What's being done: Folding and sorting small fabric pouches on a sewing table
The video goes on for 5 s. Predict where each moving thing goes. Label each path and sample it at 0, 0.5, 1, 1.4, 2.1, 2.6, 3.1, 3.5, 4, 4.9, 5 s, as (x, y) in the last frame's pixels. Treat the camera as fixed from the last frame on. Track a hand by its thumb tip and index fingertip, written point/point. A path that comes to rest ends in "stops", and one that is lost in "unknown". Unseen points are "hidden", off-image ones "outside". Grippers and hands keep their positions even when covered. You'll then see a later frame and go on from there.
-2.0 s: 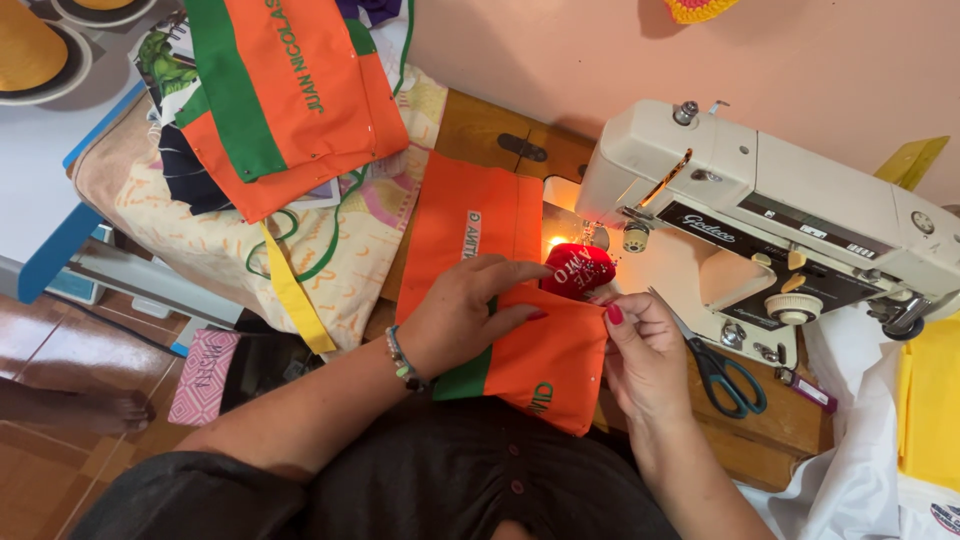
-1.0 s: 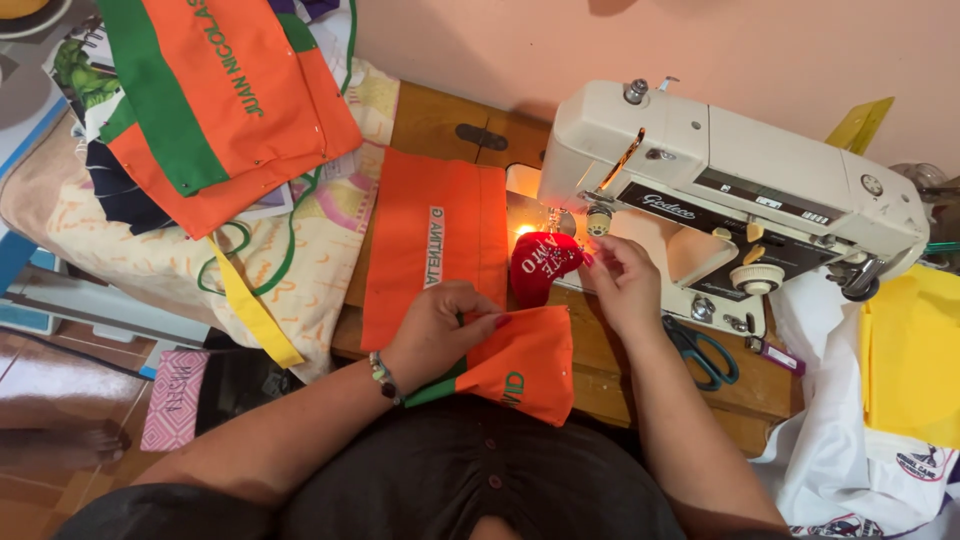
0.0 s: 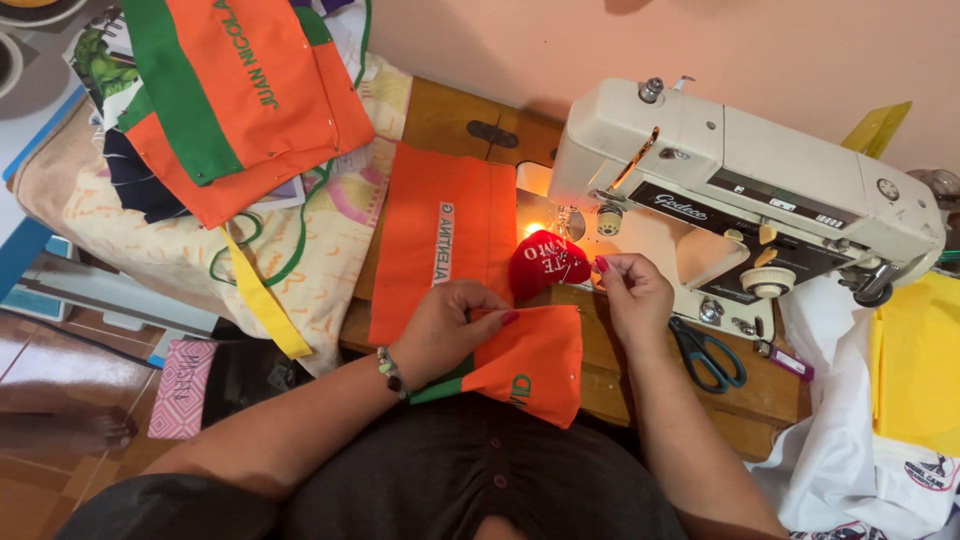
orange and green fabric pouch: (514, 361) (516, 360) (519, 368) (512, 381) (503, 380) (501, 387) (505, 406) (518, 390) (521, 378) (524, 373) (527, 370)
sewing pin: (591, 266) (590, 264) (571, 292) (550, 323) (532, 327) (536, 335) (552, 352) hidden hidden hidden hidden
left hand: (506, 316)/(509, 312) (507, 314)/(509, 311) (517, 317)/(523, 313) (513, 320)/(520, 326) (510, 321)/(513, 326) (517, 335)/(519, 337) (520, 353)/(544, 362) (524, 349)/(548, 339) (507, 329)/(515, 296) (501, 320)/(506, 308) (503, 317)/(506, 304)
right hand: (602, 262)/(602, 262) (601, 262)/(602, 260) (577, 319)/(577, 315) (559, 321)/(555, 319) (540, 341)/(543, 334) (545, 348)/(544, 343) (563, 360)/(562, 353) (571, 350)/(569, 343) (586, 352)/(580, 336) (574, 332)/(569, 325) (573, 329)/(570, 323)

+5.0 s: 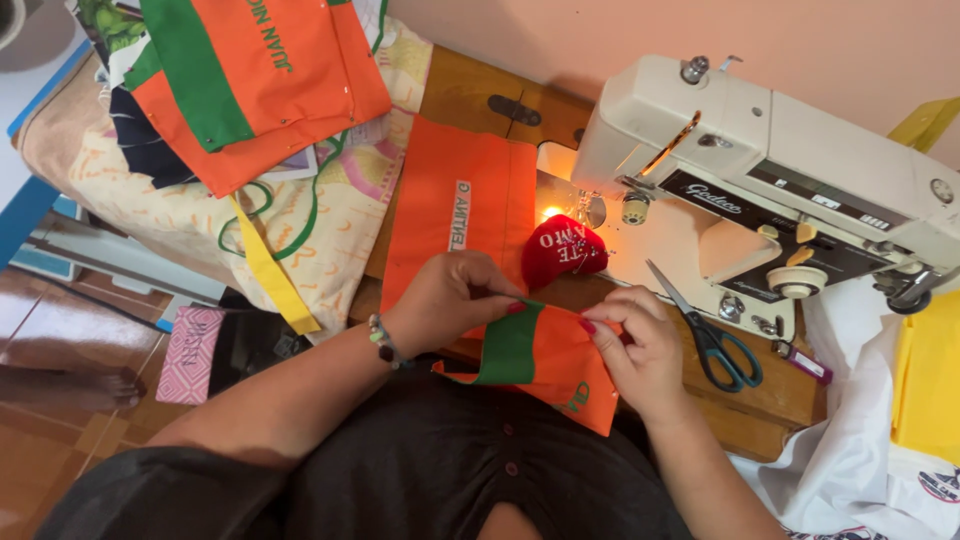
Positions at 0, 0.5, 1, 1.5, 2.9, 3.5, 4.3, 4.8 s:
sewing pin: hidden hidden hidden (604, 253) (562, 318) (550, 315) (562, 324) hidden
left hand: (518, 304)/(522, 290) (534, 297)/(523, 300) (526, 289)/(512, 290) (531, 293)/(518, 293) (535, 307)/(523, 306) (532, 307)/(526, 304) (538, 312)/(546, 281) (531, 302)/(532, 275)
right hand: (590, 319)/(587, 313) (580, 319)/(578, 310) (581, 314)/(574, 301) (608, 259)/(609, 244) (574, 326)/(574, 320) (562, 327)/(563, 321) (565, 329)/(570, 322) (579, 323)/(582, 320)

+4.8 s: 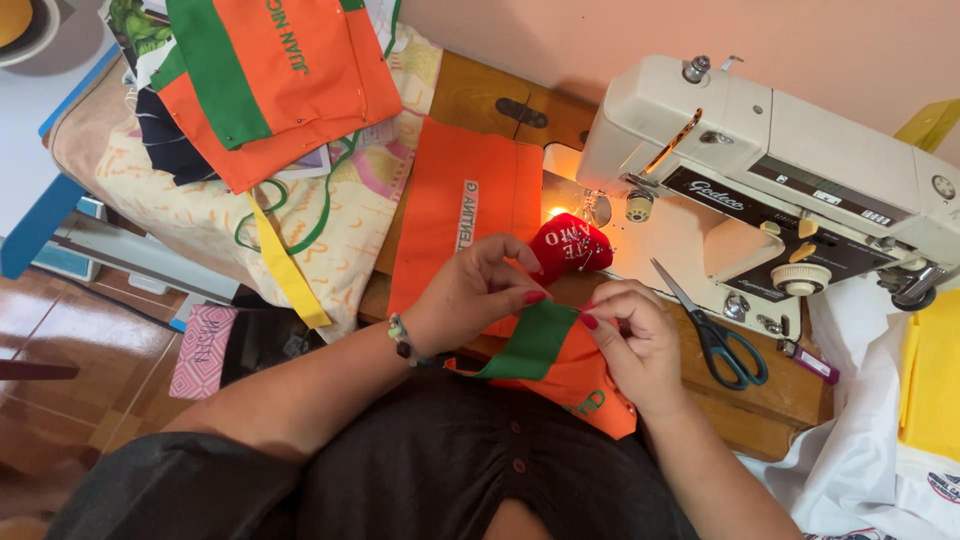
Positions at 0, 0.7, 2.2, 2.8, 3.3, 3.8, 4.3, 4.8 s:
orange and green fabric pouch: (555, 361) (552, 366) (551, 372) (550, 374) (540, 379) stops
left hand: (537, 296)/(538, 269) (540, 301)/(546, 276) (556, 323)/(557, 308) (545, 323)/(550, 298) (556, 326)/(561, 316) (558, 336)/(561, 316) (561, 335)/(563, 328) (561, 339)/(562, 330)
right hand: (584, 316)/(587, 313) (581, 323)/(588, 323) (583, 325)/(591, 289) (576, 332)/(590, 310) (578, 327)/(574, 313) (588, 328)/(583, 322) (572, 340)/(576, 330) (569, 341)/(576, 332)

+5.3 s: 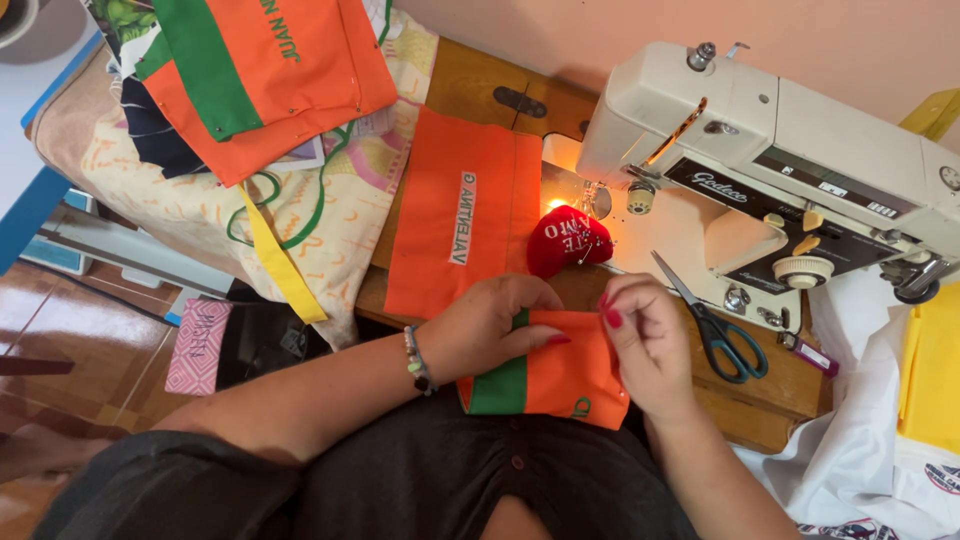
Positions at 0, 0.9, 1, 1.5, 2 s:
left hand: (558, 331)/(563, 302) (552, 313)/(552, 318) (550, 313)/(548, 320) (548, 320)/(550, 309) (551, 331)/(567, 345)
right hand: (609, 310)/(605, 316) (603, 317)/(600, 316) (599, 325)/(595, 321) (586, 330)/(583, 324) (591, 333)/(591, 337)

